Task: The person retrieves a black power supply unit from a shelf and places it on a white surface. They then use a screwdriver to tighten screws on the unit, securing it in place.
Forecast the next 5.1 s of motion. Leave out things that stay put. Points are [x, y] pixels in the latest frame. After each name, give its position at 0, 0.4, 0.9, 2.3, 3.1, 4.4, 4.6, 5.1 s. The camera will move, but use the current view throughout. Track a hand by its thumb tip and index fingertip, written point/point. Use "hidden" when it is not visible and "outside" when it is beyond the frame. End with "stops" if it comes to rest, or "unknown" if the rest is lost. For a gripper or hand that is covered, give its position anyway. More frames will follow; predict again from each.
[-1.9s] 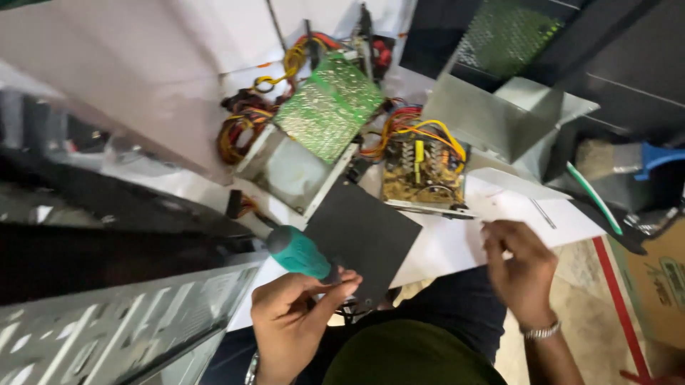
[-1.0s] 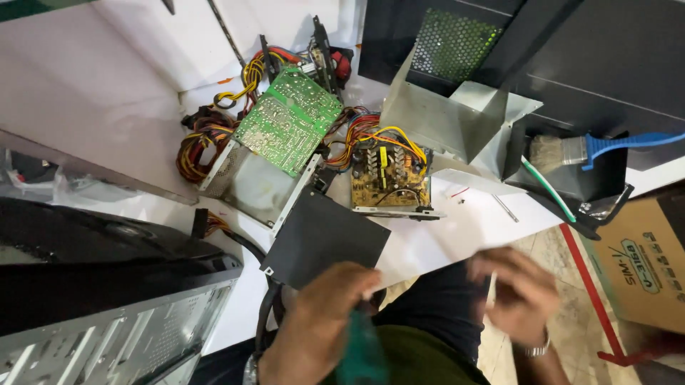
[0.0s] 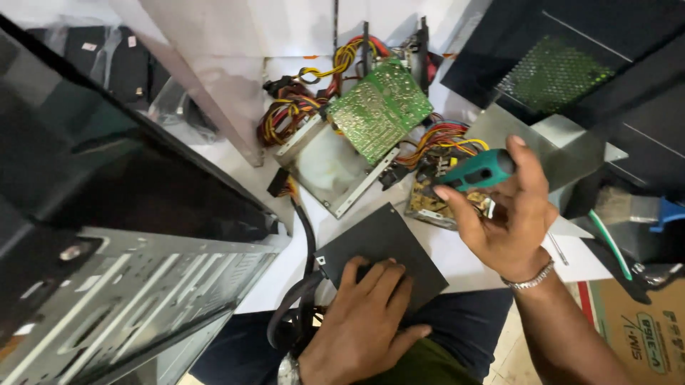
green-handled screwdriver: [460, 178] [455, 182] [437, 196] [432, 175] [436, 176] [419, 175] [423, 180] [400, 178]
left hand: [428, 329]/[410, 276] [427, 304]/[401, 235] [426, 304]/[400, 236] [427, 195]/[429, 170] [436, 194]/[433, 167] [425, 194]/[405, 194] [420, 197]/[417, 183] [427, 198]/[408, 194]
right hand: [443, 192]/[517, 149] [437, 200]/[505, 154] [422, 208]/[470, 172] [441, 185]/[448, 150] [449, 176]/[451, 141] [434, 183]/[431, 159] [422, 196]/[433, 164] [424, 217]/[430, 186]

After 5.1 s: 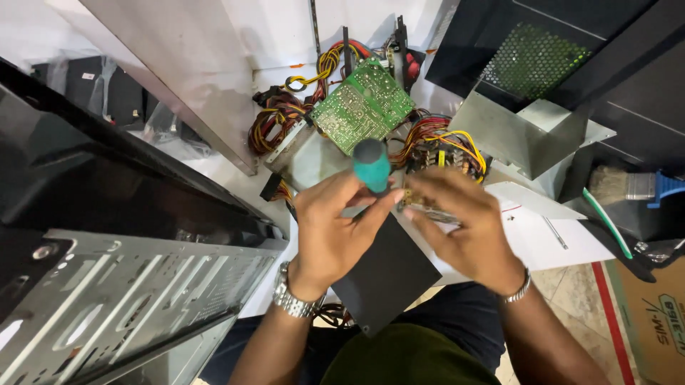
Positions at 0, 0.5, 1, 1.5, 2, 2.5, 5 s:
green-handled screwdriver: [374, 173] [338, 212] [346, 239] [329, 280] [353, 297] [361, 300] [523, 225]
left hand: [400, 190]/[383, 188] [406, 217]/[395, 203] [415, 241]/[402, 221] [416, 271]/[409, 247] [415, 294]/[409, 261] [423, 287]/[416, 262] unknown
right hand: [405, 209]/[408, 179] [485, 228]/[482, 225] [563, 281]/[567, 275] [512, 292]/[500, 285] [511, 230]/[523, 211] [504, 211]/[502, 203] [558, 239]/[560, 229]

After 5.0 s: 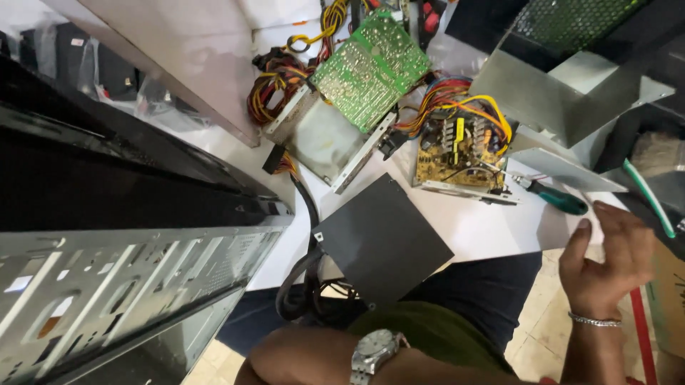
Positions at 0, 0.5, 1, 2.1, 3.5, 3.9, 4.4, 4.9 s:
right hand: [591, 220]/[594, 209] [446, 302]/[463, 262] [412, 322]/[329, 256] [377, 315]/[319, 255] [392, 292]/[389, 226] [391, 323]/[418, 251] [386, 316]/[414, 246] [374, 300]/[398, 233]

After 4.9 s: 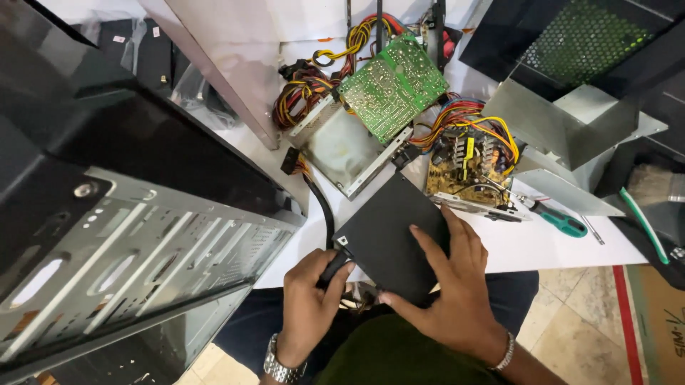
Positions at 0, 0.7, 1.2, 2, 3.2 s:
black power supply unit: [396, 238] [400, 232] [415, 249] [402, 263] [399, 247]
left hand: [350, 265]/[343, 263] [369, 297]/[369, 281] [366, 299]/[370, 286] [380, 317]/[353, 325] [410, 315]/[378, 311]
right hand: [383, 294]/[410, 230] [388, 307]/[455, 221] [395, 321]/[454, 228] [419, 291]/[440, 252] [446, 286]/[459, 215]

